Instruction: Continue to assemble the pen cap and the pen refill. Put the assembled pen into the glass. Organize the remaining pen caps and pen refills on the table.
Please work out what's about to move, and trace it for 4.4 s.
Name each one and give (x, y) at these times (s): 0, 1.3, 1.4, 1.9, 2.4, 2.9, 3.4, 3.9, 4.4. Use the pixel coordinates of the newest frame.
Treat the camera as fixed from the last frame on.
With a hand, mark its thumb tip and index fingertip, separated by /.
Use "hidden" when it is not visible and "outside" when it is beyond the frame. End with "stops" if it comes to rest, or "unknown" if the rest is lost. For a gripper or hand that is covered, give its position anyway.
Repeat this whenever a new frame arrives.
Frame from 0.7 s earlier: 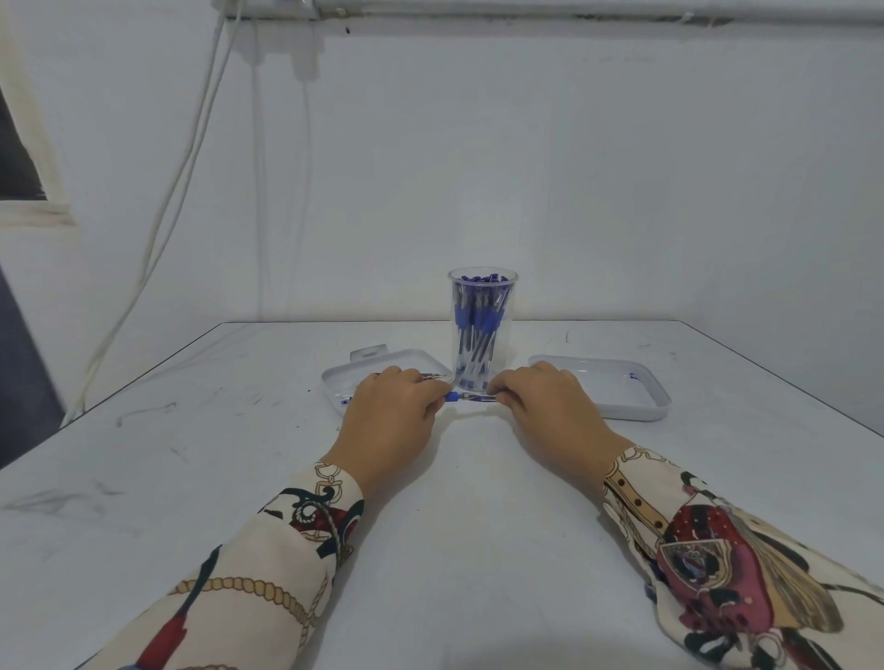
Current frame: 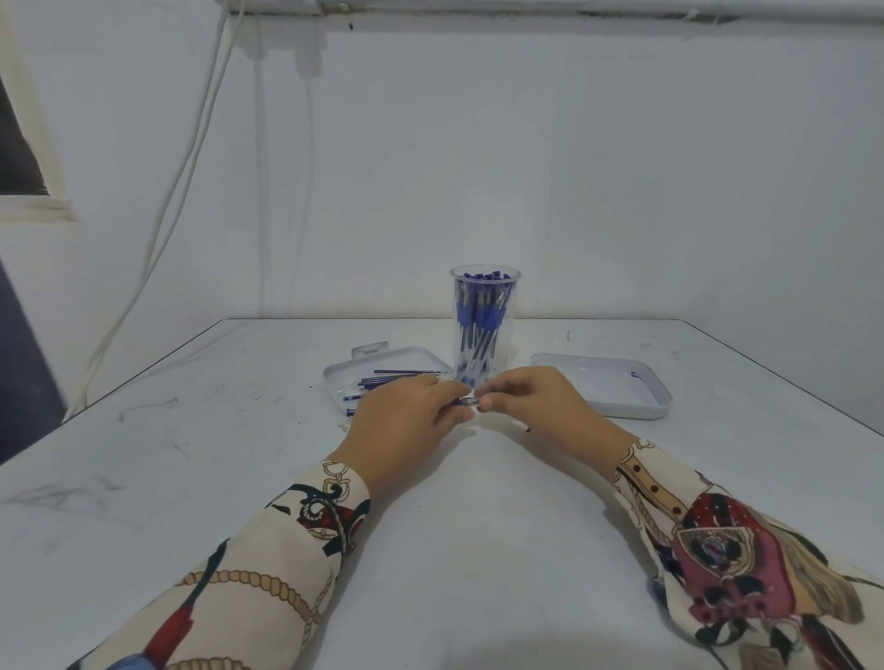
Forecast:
clear pen with blue grip: (461, 401) (472, 363) (493, 340) (518, 243) hidden hidden hidden hidden hidden
bunch of blue pen refills: (383, 381) (383, 381) (383, 381) (383, 381) (383, 381) (393, 380) (404, 378) stops
left hand: (471, 399)/(472, 385) (443, 376)/(446, 363) (432, 361)/(434, 351) (492, 317)/(448, 281) (501, 310)/(465, 285) (440, 348)/(429, 319) (392, 397)/(407, 403) (427, 395)/(415, 381) (428, 384)/(399, 380)
right hand: (477, 401)/(473, 395) (517, 341)/(521, 333) (542, 314)/(550, 305) (560, 210)/(558, 197) (496, 247)/(495, 257) (568, 301)/(549, 297) (540, 386)/(524, 387) stops

